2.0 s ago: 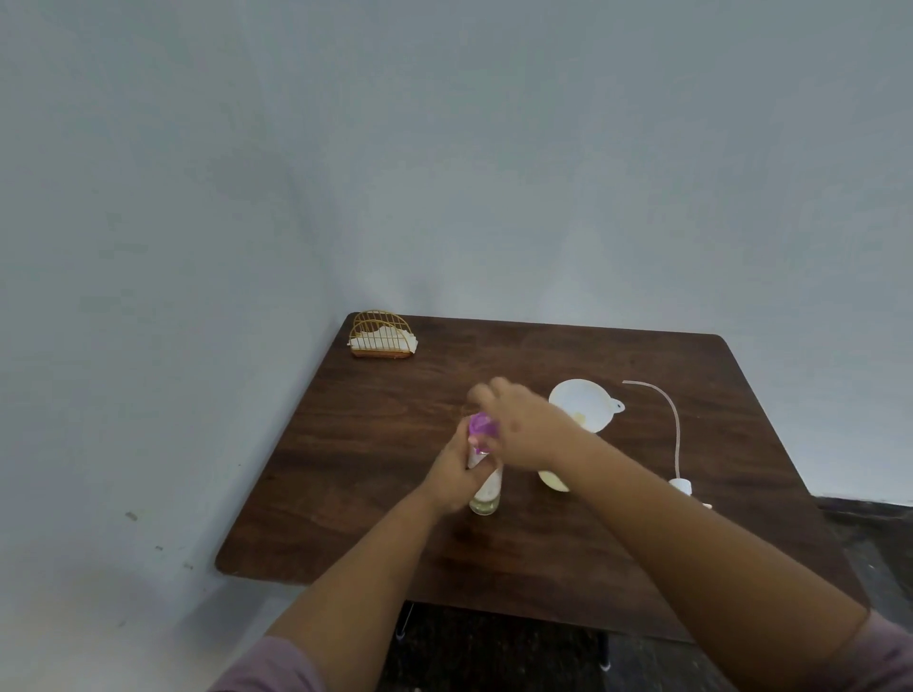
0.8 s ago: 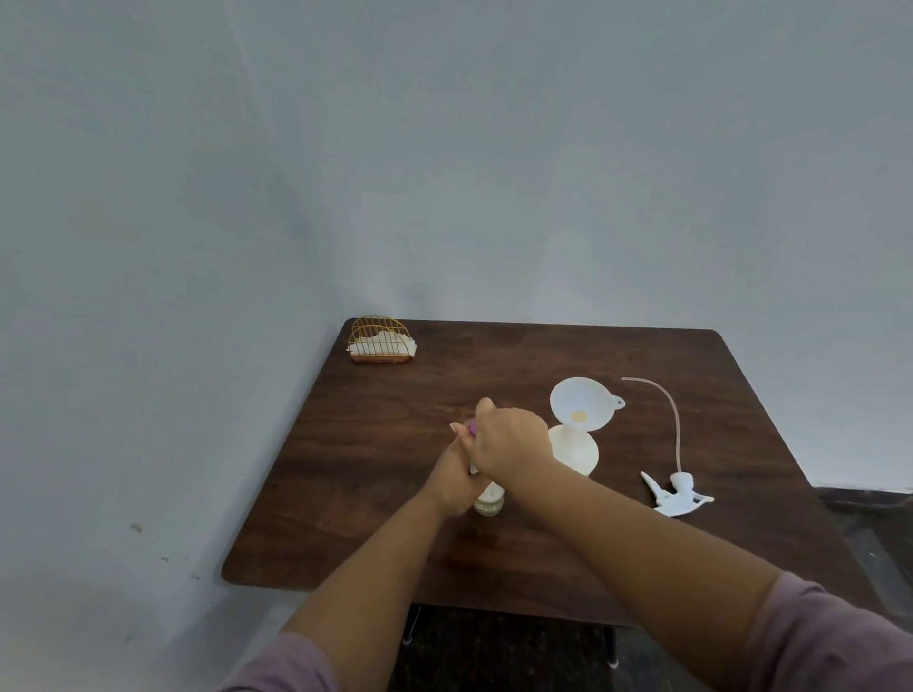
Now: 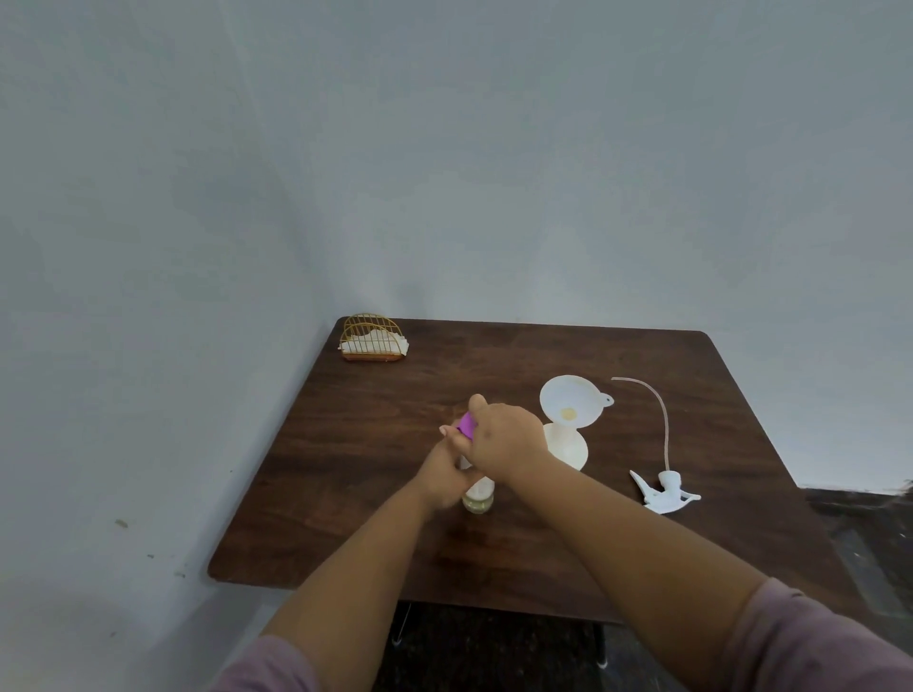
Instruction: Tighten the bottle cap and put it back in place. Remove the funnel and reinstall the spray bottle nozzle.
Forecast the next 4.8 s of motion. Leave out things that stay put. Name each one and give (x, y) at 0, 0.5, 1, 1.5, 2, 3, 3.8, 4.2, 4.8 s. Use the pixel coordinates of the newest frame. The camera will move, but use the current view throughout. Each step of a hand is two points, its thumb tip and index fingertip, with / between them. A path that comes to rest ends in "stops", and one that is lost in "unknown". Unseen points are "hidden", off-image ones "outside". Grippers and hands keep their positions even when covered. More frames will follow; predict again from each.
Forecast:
clear bottle with purple cap: (475, 468) (476, 465) (451, 373) (440, 303) (441, 312) stops
left hand: (492, 465)/(487, 433) (493, 473)/(475, 441) (463, 377)/(456, 354) (444, 298)/(437, 282) (437, 315)/(434, 299) (494, 317)/(482, 299) (550, 388)/(547, 392) (572, 459)/(559, 416) (575, 424)/(561, 408)
right hand: (448, 423)/(474, 413) (456, 459)/(466, 400) (438, 362)/(442, 320) (431, 286)/(435, 259) (439, 300)/(435, 267) (496, 305)/(514, 266) (598, 396)/(598, 390) (606, 390)/(603, 381) (603, 381)/(603, 372)

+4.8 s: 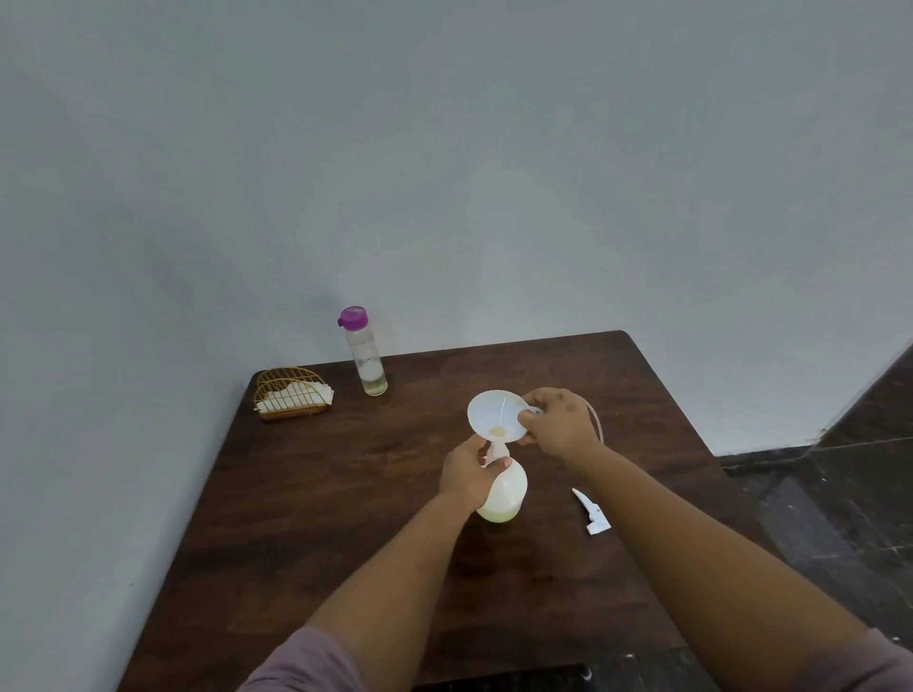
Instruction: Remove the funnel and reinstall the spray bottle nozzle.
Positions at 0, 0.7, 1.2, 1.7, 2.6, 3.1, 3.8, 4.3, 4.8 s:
white plastic funnel: (498, 417) (495, 422) (494, 423) (497, 418) (506, 403) (478, 390) (436, 354) (431, 358) (445, 373)
left hand: (507, 456)/(493, 440) (509, 458)/(495, 443) (507, 459)/(496, 444) (508, 459)/(497, 441) (469, 434)/(467, 415) (444, 387)/(447, 387) (411, 345)/(416, 350) (437, 366)/(419, 347) (435, 369)/(434, 357)
right hand: (524, 411)/(524, 400) (525, 414)/(522, 403) (524, 418)/(522, 410) (526, 408)/(526, 397) (534, 399)/(529, 398) (513, 366)/(502, 376) (460, 323)/(458, 343) (441, 352)/(446, 339) (447, 375)/(457, 360)

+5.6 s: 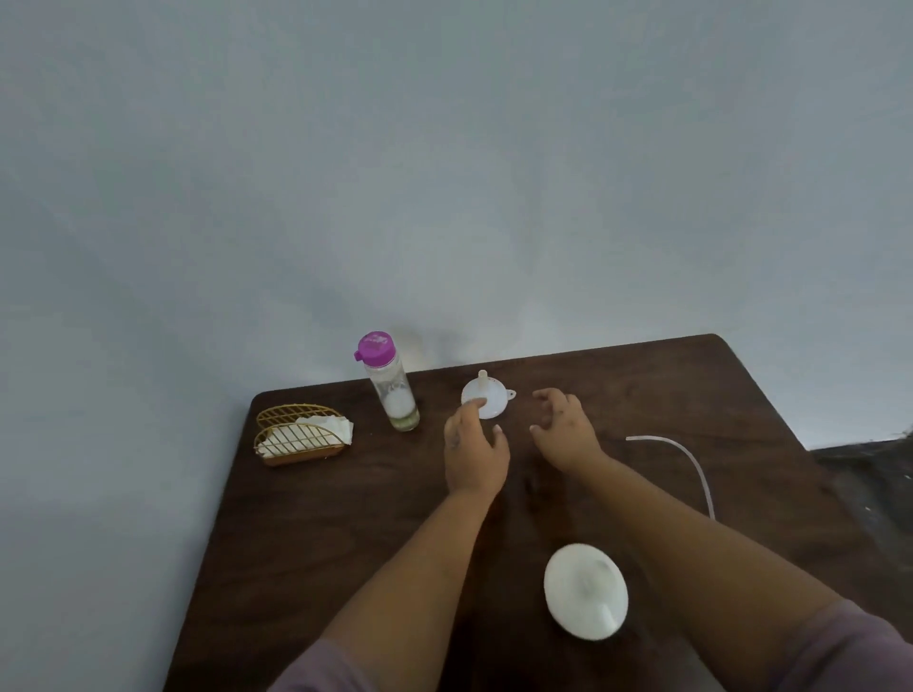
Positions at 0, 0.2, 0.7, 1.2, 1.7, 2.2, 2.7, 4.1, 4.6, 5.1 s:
translucent spray bottle body: (585, 591) (585, 591) (585, 591) (585, 591) (585, 591) (585, 591) (585, 591) (597, 601) stops
white spray nozzle with tube: (695, 462) (695, 462) (695, 462) (674, 581) (672, 515) (666, 509) (666, 493) (597, 479) (590, 476) (587, 488)
left hand: (495, 427)/(484, 402) (522, 460)/(523, 443) (541, 504)/(533, 473) (599, 628)/(582, 576) (624, 687)/(598, 629) (558, 608)/(512, 564) (577, 581)/(587, 559) (606, 598)/(583, 542) (597, 602)/(585, 557) (600, 605)/(587, 548)
right hand: (534, 425)/(536, 394) (575, 466)/(573, 432) (720, 604)/(743, 571) outside/(738, 652) outside/(779, 678) outside outside (616, 603)/(604, 559) (580, 579)/(626, 598) (652, 589)/(596, 509)

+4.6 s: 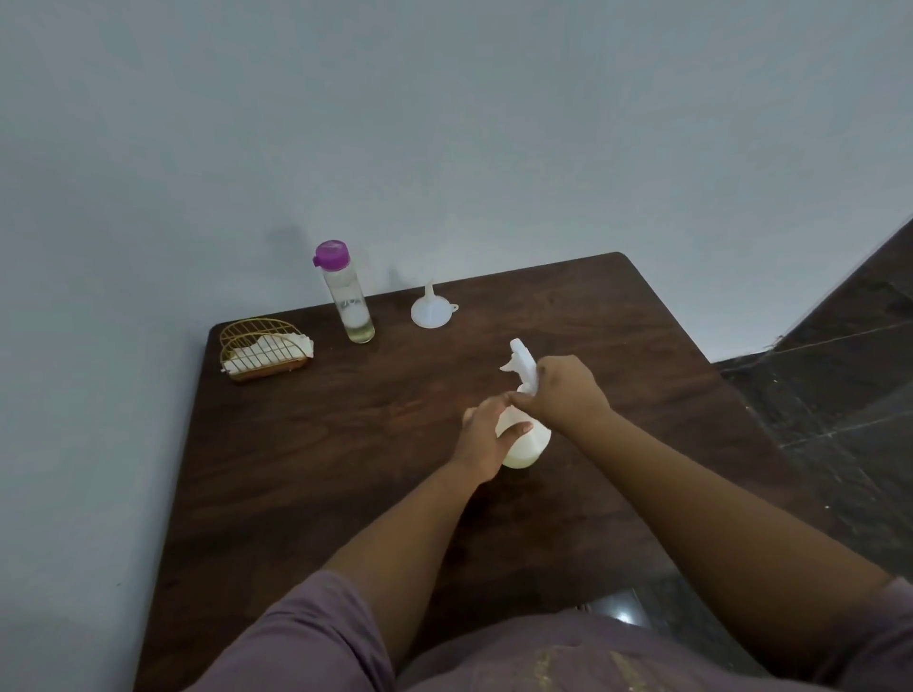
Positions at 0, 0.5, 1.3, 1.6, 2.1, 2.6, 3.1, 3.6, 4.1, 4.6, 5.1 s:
translucent spray bottle body: (524, 439) (524, 434) (522, 436) (523, 435) (520, 438) (515, 433) (517, 436) (513, 433) (506, 436) (503, 432) (520, 438)
white spray nozzle with tube: (522, 367) (523, 370) (527, 387) (508, 392) (519, 376) (518, 371) (532, 372) (529, 378) (527, 375) (530, 380) (527, 387)
right hand: (510, 393)/(541, 395) (555, 372)/(516, 328) (543, 378)/(510, 349) (517, 392)/(530, 372) (517, 420)/(518, 396) (518, 397)/(518, 377) (515, 402)/(514, 391) (519, 396)/(536, 373) (517, 389)/(517, 409) (501, 396)/(517, 403) (501, 434)/(548, 410)

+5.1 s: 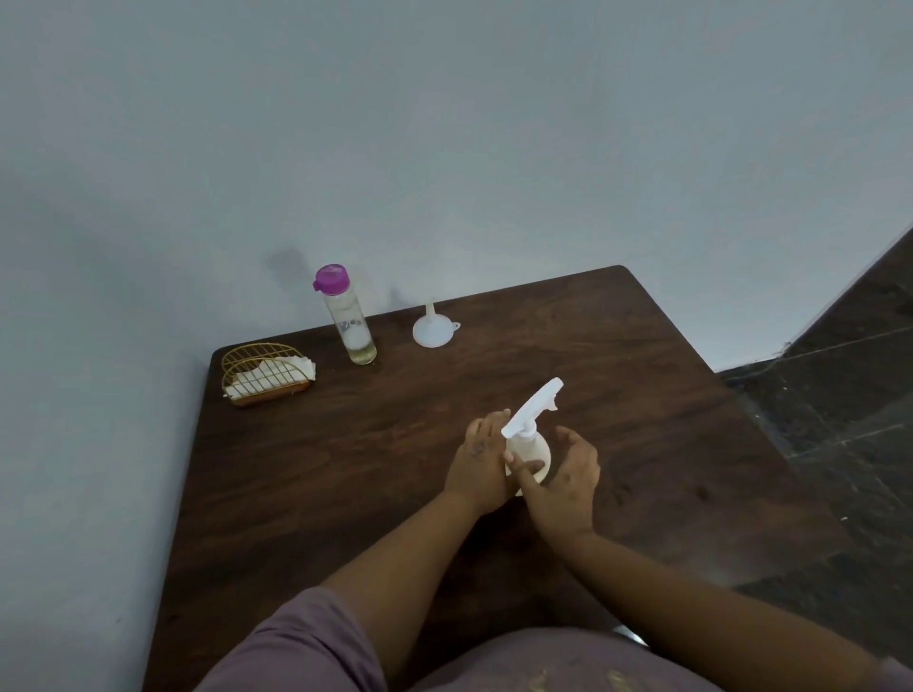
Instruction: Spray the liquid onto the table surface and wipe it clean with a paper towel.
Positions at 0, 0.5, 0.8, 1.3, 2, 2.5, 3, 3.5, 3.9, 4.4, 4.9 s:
translucent spray bottle body: (526, 459) (541, 489) (594, 558) (642, 593) (686, 631) (727, 660) (710, 618) (585, 419) (515, 296) (502, 297) (505, 295)
white spray nozzle with tube: (532, 408) (553, 413) (551, 443) (569, 491) (634, 510) (688, 526) (695, 494) (588, 341) (536, 239) (504, 247) (503, 243)
left hand: (539, 459)/(511, 419) (562, 508)/(529, 440) (621, 549)/(591, 511) (636, 547)/(630, 547) (700, 583)/(683, 571) (736, 606)/(716, 591) (737, 572)/(716, 552) (624, 397)/(591, 368) (544, 293)/(499, 287) (510, 299)/(491, 285) (508, 303)/(480, 285)
right hand: (506, 458)/(554, 432) (522, 428)/(536, 403) (530, 457)/(531, 453) (539, 515)/(556, 488) (596, 535)/(614, 519) (650, 545)/(673, 540) (657, 517)/(662, 478) (581, 467)/(588, 382) (509, 311)/(534, 275) (492, 306)/(515, 278) (499, 305)/(523, 271)

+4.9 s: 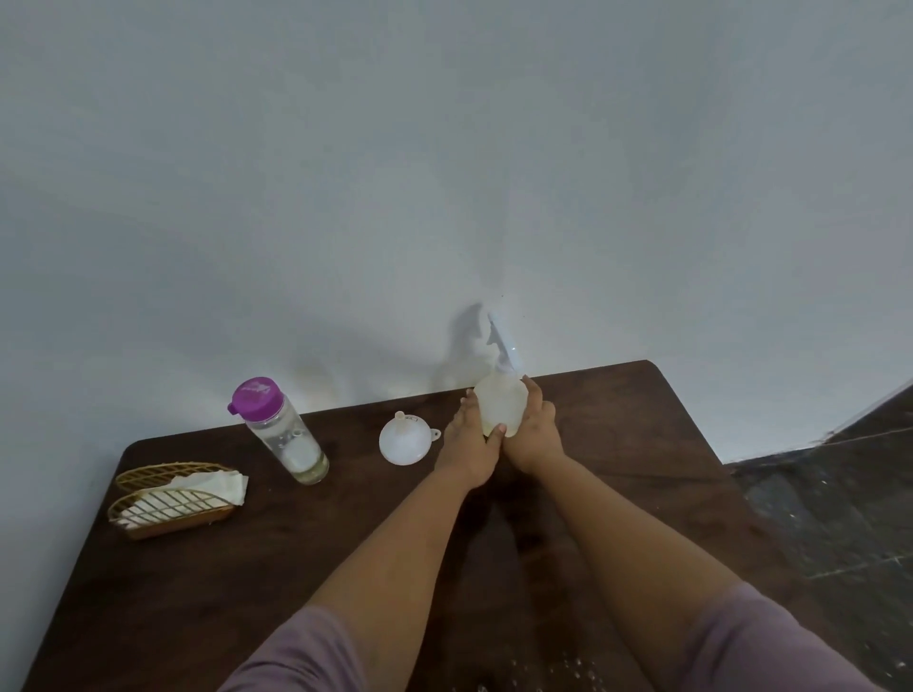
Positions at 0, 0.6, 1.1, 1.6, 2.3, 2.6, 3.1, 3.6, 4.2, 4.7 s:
white paper towel: hidden hidden hidden hidden (143, 503) (152, 501) (103, 493) (171, 620) outside outside
left hand: (501, 423)/(468, 390) (468, 559)/(417, 508) outside outside (122, 568)/(86, 525) (122, 555)/(82, 510) (122, 528)/(75, 495) (197, 590)/(211, 577) outside outside
right hand: (490, 424)/(525, 377) (485, 553)/(523, 469) outside (201, 603)/(199, 598) (235, 498)/(218, 491) (216, 484)/(212, 484) (155, 446)/(163, 450) (247, 553)/(245, 519) outside outside/(599, 681)

